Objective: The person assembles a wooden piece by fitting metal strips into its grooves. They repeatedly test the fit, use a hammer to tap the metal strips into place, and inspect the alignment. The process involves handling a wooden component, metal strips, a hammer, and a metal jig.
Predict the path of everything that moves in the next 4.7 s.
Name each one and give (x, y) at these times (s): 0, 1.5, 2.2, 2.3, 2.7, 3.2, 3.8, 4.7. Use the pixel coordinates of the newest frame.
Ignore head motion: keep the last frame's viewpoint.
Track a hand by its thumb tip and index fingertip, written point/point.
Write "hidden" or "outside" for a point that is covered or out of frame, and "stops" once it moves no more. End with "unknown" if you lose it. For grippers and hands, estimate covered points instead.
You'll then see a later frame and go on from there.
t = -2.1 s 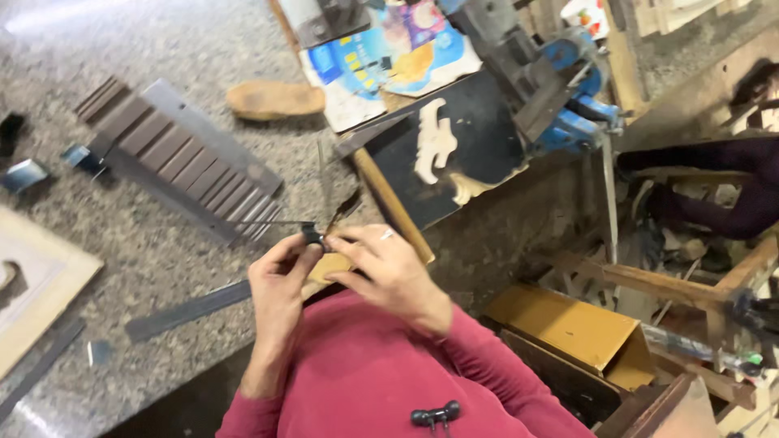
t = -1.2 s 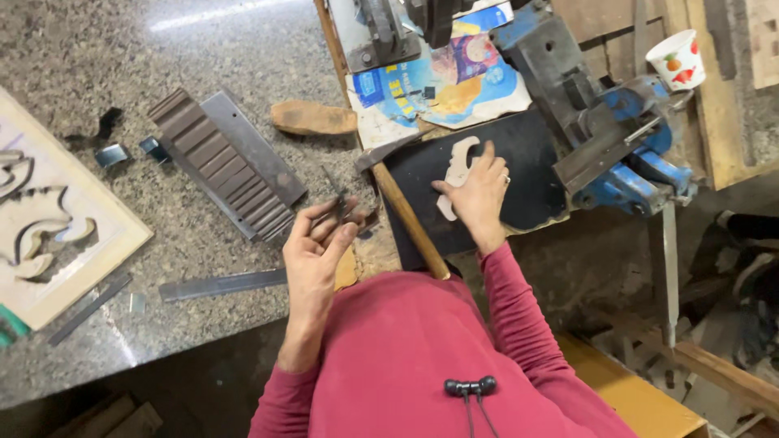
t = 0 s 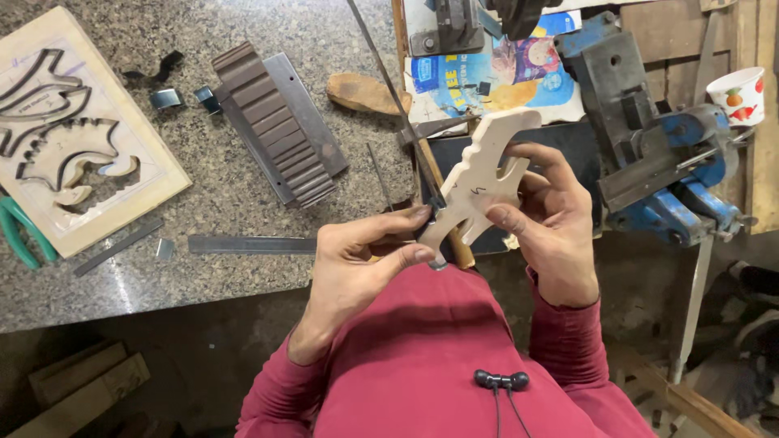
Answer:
pale wooden cutout template: (478, 186) (455, 174) (454, 142) (451, 145) (459, 170) (450, 182) (446, 184) (442, 205)
bent blue steel strip: (399, 109) (338, 157) (368, 197) (370, 203) (420, 223) (341, 267) (336, 260) (453, 231)
left hand: (423, 251)/(423, 216) (423, 251)/(419, 215) (456, 247)/(451, 201) (455, 246)/(452, 203) (422, 257)/(444, 236) (440, 259)/(468, 228) (422, 246)/(462, 217) (426, 242)/(451, 226)
right hand: (489, 210)/(509, 147) (474, 259)/(552, 207) (474, 215)/(492, 187) (476, 214)/(492, 189) (493, 222)/(501, 209) (492, 235)/(499, 219) (473, 240)/(497, 212) (468, 216)/(451, 199)

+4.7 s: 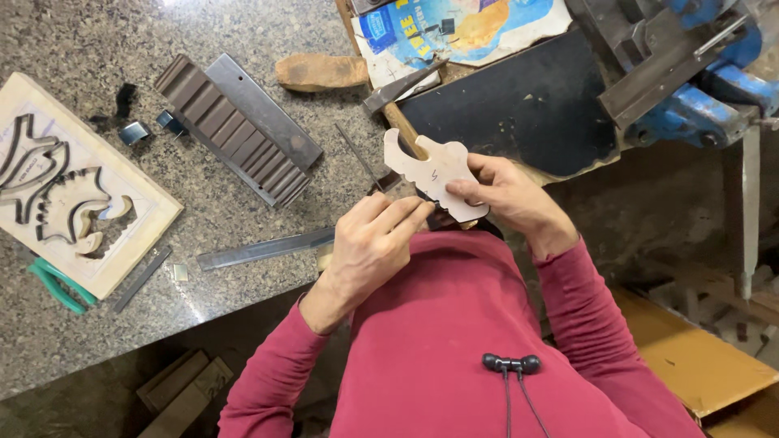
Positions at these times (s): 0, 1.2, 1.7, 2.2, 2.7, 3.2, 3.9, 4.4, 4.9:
pale wooden cutout template: (436, 174) (465, 106) stops
bent blue steel strip: (432, 207) (478, 104) outside outside outside outside outside outside (737, 3)
long steel bender lever: (750, 209) (750, 209) (740, 224) (725, 235) (707, 226) (700, 231) (698, 237) (690, 236) outside
left hand: (408, 224)/(427, 203) (463, 123)/(473, 103) outside outside outside outside outside outside (719, 36)/outside
right hand: (454, 184)/(436, 168) (663, 211)/(693, 202) (743, 281)/(760, 285) (770, 288)/outside (742, 282)/(753, 285) (748, 286)/(753, 291) (760, 296)/(763, 295) (759, 302)/(769, 301) outside

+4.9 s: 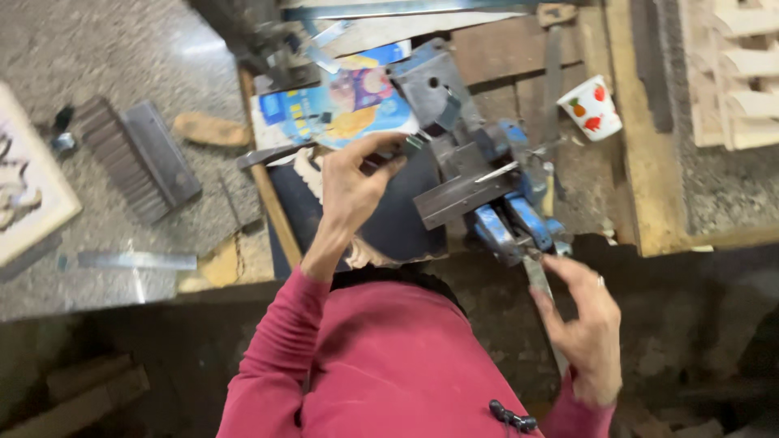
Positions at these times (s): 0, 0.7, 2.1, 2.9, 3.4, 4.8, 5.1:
pale wooden cutout template: (309, 170) (309, 170) (182, 186) (178, 191) (179, 186) (192, 213) (205, 214)
bent blue steel strip: (411, 142) (170, 199) (86, 151) (80, 142) (66, 146) (83, 171) (141, 208)
long steel bender lever: (544, 304) (574, 315) stops
left hand: (404, 162)/(403, 134) (150, 235)/(135, 223) (102, 245)/(109, 202) (93, 245)/(99, 210) (79, 250)/(91, 215) (90, 261)/(84, 231) (132, 261)/(121, 235)
right hand: (535, 288)/(551, 261) (219, 240)/(208, 229) (124, 214)/(144, 156) (112, 221)/(152, 157) (121, 225)/(149, 169) (141, 253)/(149, 204) (135, 255)/(140, 210)

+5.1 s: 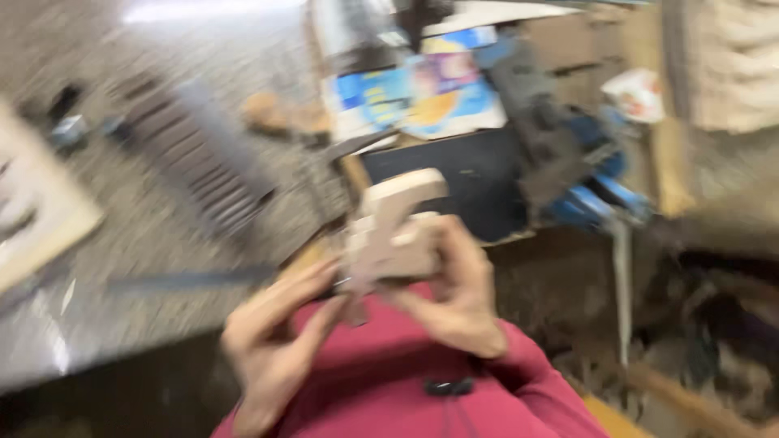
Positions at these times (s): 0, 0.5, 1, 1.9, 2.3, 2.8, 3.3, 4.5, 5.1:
pale wooden cutout template: (392, 237) (341, 246) (347, 249) (269, 230) (271, 245) (254, 241) (193, 166) (214, 160) (221, 166)
bent blue steel strip: (344, 237) (257, 178) (280, 179) (219, 189) (216, 206) (187, 203) (157, 172) (172, 150) (180, 156)
wooden-handled hammer: (359, 176) (359, 176) (359, 176) (369, 194) (389, 209) stops
thin metal scriber: (296, 201) (296, 201) (296, 201) (296, 201) (296, 201) (297, 202) (279, 203) (195, 168) (201, 174)
left hand: (339, 305)/(327, 273) (301, 277)/(298, 259) (321, 293)/(292, 267) (264, 271)/(240, 254) (264, 281)/(237, 267) (251, 279)/(218, 269) (197, 200)/(170, 190) (200, 188)/(183, 177) (204, 195)/(187, 185)
right hand: (380, 294)/(404, 238) (372, 294)/(390, 248) (369, 289)/(390, 242) (379, 228)/(387, 201) (358, 227)/(358, 209) (320, 213)/(316, 202) (288, 215)/(279, 197) (220, 190)/(199, 169) (225, 195)/(201, 170)

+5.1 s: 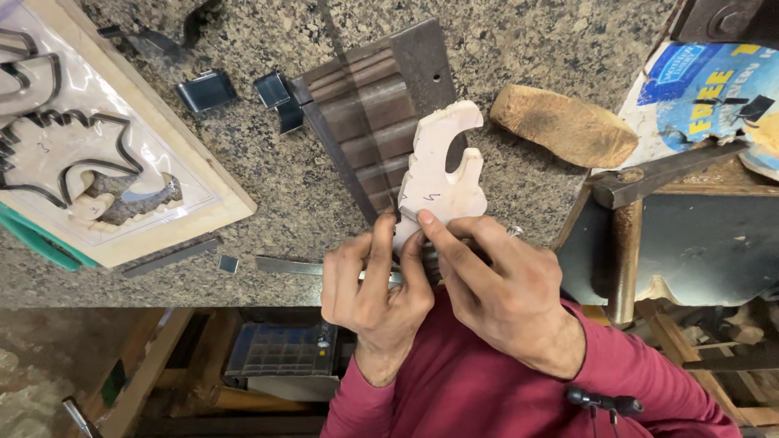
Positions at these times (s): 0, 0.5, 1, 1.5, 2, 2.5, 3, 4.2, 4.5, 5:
pale wooden cutout template: (441, 176) (438, 176) (433, 177) (423, 186) (410, 171) (461, 213) (509, 320) (557, 233) (600, 201) (600, 201)
bent blue steel strip: (368, 128) (364, 120) (366, 119) (357, 125) (366, 170) (399, 289) (442, 411) (543, 416) (624, 425) outside
thin metal scriber: (420, 219) (420, 218) (448, 222) (521, 178) (649, 174) stops
left hand: (407, 228)/(386, 215) (410, 229)/(387, 213) (410, 226)/(389, 212) (416, 226)/(385, 213) (404, 257)/(390, 241) (445, 370)/(439, 332) (501, 421)/(503, 407) outside/(482, 405) outside outside
right hand: (445, 250)/(424, 217) (447, 253)/(424, 214) (475, 251)/(461, 222) (522, 196)/(527, 166) (471, 264)/(500, 208) outside outside (593, 420)/outside (586, 434)/(571, 419) outside

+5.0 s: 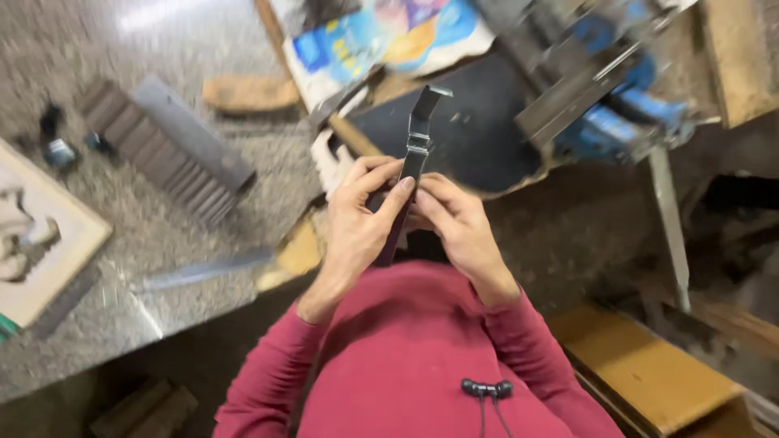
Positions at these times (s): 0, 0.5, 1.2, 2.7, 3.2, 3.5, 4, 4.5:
bent blue steel strip: (408, 176) (528, 3) (504, 20) (519, 36) (305, 232) (184, 318) (132, 323) (212, 222)
wooden-handled hammer: (363, 146) (363, 146) (363, 146) (363, 146) (363, 146) (363, 146) (363, 146) (360, 163)
long steel bender lever: (671, 225) (636, 213) (621, 241) (659, 167) (665, 247) stops
left hand: (408, 183)/(403, 162) (528, 15)/outside (504, 23)/(508, 9) (518, 58)/(513, 37) (322, 274)/(319, 266) (203, 357)/(182, 351) (189, 315)/(190, 290) (242, 247)/(247, 239)
right hand: (423, 192)/(404, 176) (657, 256)/(672, 255) (665, 281)/(673, 279) (651, 167)/(665, 147) (396, 293)/(350, 246) (248, 378)/(234, 315) (189, 338)/(144, 344) (365, 205)/(366, 175)

